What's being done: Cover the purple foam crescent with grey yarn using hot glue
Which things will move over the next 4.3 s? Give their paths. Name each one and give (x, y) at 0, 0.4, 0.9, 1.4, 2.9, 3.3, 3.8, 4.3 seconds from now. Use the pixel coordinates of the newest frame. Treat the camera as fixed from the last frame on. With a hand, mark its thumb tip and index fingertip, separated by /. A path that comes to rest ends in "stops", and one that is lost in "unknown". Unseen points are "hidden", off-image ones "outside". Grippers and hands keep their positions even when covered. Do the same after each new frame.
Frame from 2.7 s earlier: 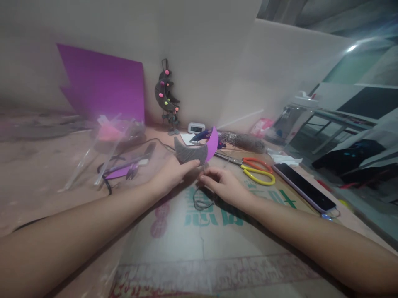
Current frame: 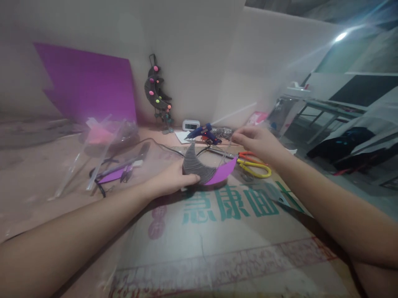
purple foam crescent partly wrapped in grey yarn: (205, 173) (207, 176) (209, 181) (197, 151) (206, 160) stops
left hand: (199, 178)/(204, 171) (199, 182)/(207, 173) (198, 186)/(206, 179) (193, 158)/(197, 160) (197, 169)/(197, 156) (197, 170)/(197, 157) (197, 170)/(197, 157) (194, 171)/(198, 156)
right hand: (232, 136)/(233, 142) (227, 140)/(227, 145) (229, 138)/(227, 144) (231, 138)/(225, 146) (211, 164)/(209, 175) (210, 163)/(211, 178) (210, 164)/(209, 176) (211, 164)/(209, 175)

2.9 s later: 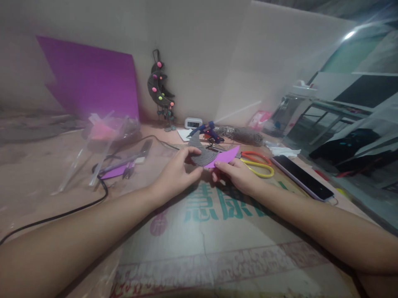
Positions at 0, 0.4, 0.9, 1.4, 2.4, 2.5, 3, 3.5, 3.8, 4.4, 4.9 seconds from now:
left hand: (200, 167)/(199, 154) (200, 168)/(199, 155) (199, 168)/(199, 156) (196, 169)/(201, 154) (202, 159)/(203, 159) stops
right hand: (214, 162)/(211, 174) (213, 162)/(213, 177) (213, 163)/(211, 175) (214, 162)/(211, 173) (209, 169)/(213, 175) (209, 168)/(214, 176) (207, 172)/(211, 175) (213, 160)/(214, 170) (220, 153)/(217, 164) (218, 157)/(217, 162) (221, 153)/(219, 161)

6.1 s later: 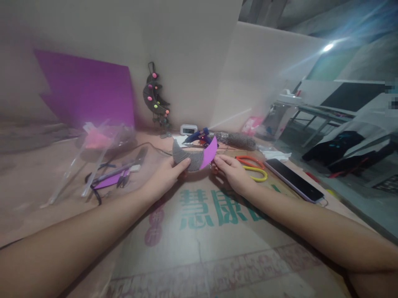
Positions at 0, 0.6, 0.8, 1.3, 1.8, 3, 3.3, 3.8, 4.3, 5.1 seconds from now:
purple foam crescent partly wrapped in grey yarn: (196, 161) (201, 168) (201, 169) (201, 170) (201, 169) (195, 160) stops
left hand: (191, 159)/(190, 167) (196, 167)/(199, 164) (197, 168)/(200, 166) (197, 168)/(199, 167) (198, 169)/(200, 168) (192, 161)/(187, 172) (192, 161)/(186, 173) (193, 163)/(188, 172) (190, 159)/(187, 169) (192, 160)/(184, 174)
right hand: (213, 160)/(214, 167) (207, 168)/(210, 173) (207, 169)/(210, 176) (209, 163)/(212, 172) (211, 162)/(212, 174) (210, 169)/(209, 166) (212, 170)/(211, 165) (217, 170)/(216, 168) (208, 165)/(209, 169) (211, 170)/(209, 165)

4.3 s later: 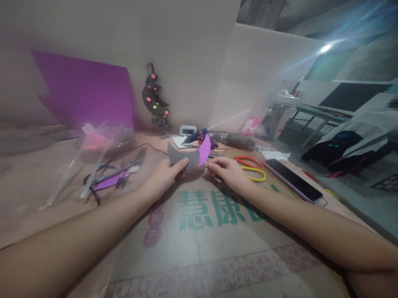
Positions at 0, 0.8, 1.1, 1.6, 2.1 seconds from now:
purple foam crescent partly wrapped in grey yarn: (192, 159) (194, 161) (196, 161) (195, 166) (186, 175)
left hand: (189, 160)/(186, 169) (191, 161)/(183, 175) (193, 163)/(186, 172) (193, 162)/(192, 160) (191, 160)/(189, 168)
right hand: (207, 165)/(208, 169) (210, 170)/(208, 166) (213, 171)/(212, 168) (206, 171)/(206, 171) (210, 168)/(208, 163)

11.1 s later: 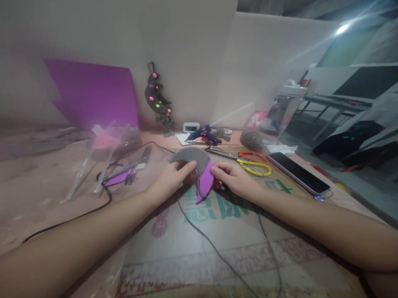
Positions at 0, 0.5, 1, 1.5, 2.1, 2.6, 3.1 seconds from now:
purple foam crescent partly wrapped in grey yarn: (200, 162) (197, 158) (198, 159) (199, 161) (200, 162) (199, 162) (193, 156)
left hand: (196, 161)/(192, 175) (193, 158)/(191, 171) (194, 158)/(191, 172) (195, 160)/(192, 173) (196, 161)/(193, 174) (196, 160)/(193, 173) (191, 156)/(189, 166)
right hand: (210, 168)/(214, 180) (214, 170)/(210, 169) (220, 170)/(210, 169) (226, 153)/(223, 155) (208, 140)/(207, 137) (209, 135)/(209, 129) unknown

